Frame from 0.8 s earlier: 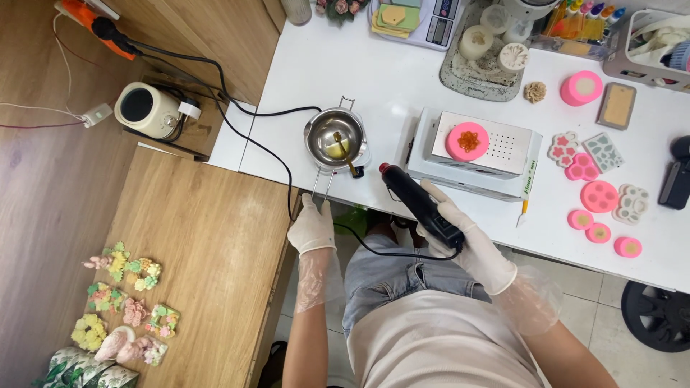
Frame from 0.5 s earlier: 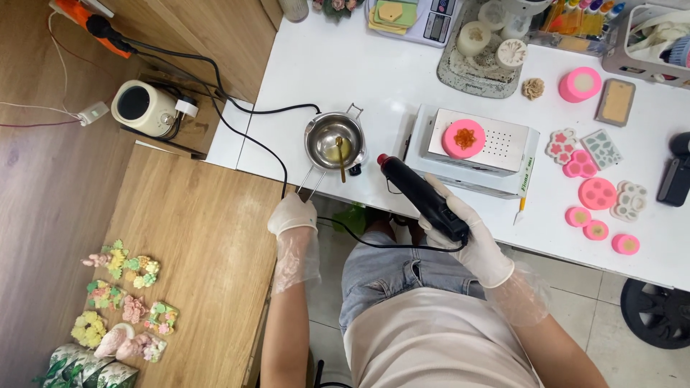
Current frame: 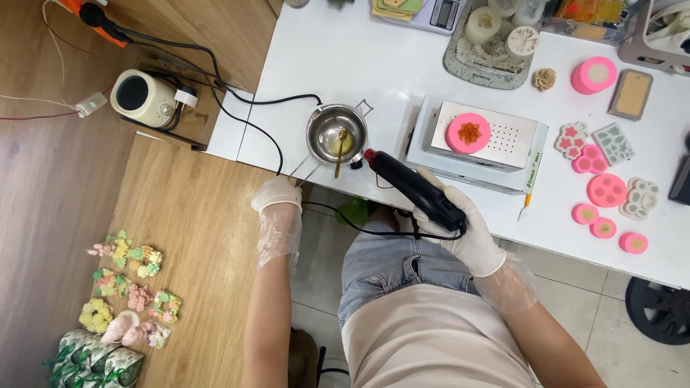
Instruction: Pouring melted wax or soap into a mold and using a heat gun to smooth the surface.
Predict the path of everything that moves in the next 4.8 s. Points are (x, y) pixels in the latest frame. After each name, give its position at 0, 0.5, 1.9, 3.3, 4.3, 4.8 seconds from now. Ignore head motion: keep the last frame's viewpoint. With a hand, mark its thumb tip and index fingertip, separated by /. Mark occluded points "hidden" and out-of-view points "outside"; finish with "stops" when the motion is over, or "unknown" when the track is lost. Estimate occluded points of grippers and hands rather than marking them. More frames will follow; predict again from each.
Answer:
black heat gun with red nozzle: (416, 190) (417, 193) (430, 171) (436, 143) (420, 113) (414, 115)
steel melting pot with gold spoon: (336, 134) (340, 139) (344, 149) (350, 148) stops
left hand: (298, 189)/(286, 189) (293, 190)/(285, 190) (276, 143)/(275, 123) (279, 133)/(281, 107) (280, 138)/(281, 104) (282, 138)/(278, 108)
right hand: (449, 188)/(417, 170) (449, 191)/(419, 171) (469, 166)/(432, 156) (475, 123)/(430, 131) (458, 77)/(436, 105) (453, 86)/(413, 109)

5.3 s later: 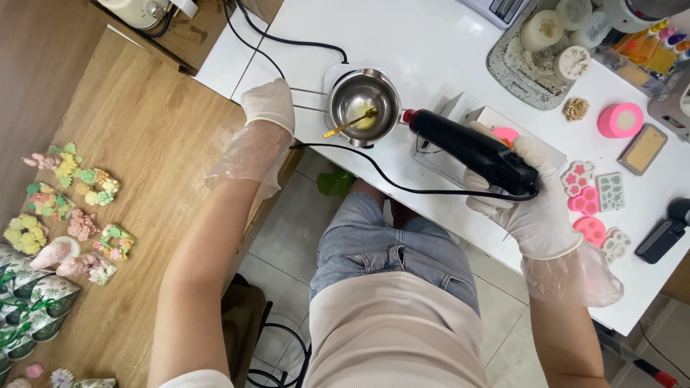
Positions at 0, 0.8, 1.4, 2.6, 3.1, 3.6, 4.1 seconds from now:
black heat gun with red nozzle: (472, 151) (436, 179) (418, 181) (395, 157) (390, 174) (387, 191) (255, 252)
steel melting pot with gold spoon: (363, 107) (357, 89) (357, 88) (348, 94) (346, 83) (357, 99) (357, 99)
left hand: (277, 112)/(275, 96) (296, 138)/(280, 138) (310, 151)/(290, 149) (333, 166)/(310, 171) (326, 159)/(294, 173) (316, 171)/(277, 195) (227, 220)/(239, 217)
right hand: (524, 140)/(469, 127) (482, 175)/(435, 156) (453, 181)/(415, 154) (428, 156)/(396, 134) (426, 186)/(402, 146) (420, 217)/(391, 165) (268, 330)/(255, 225)

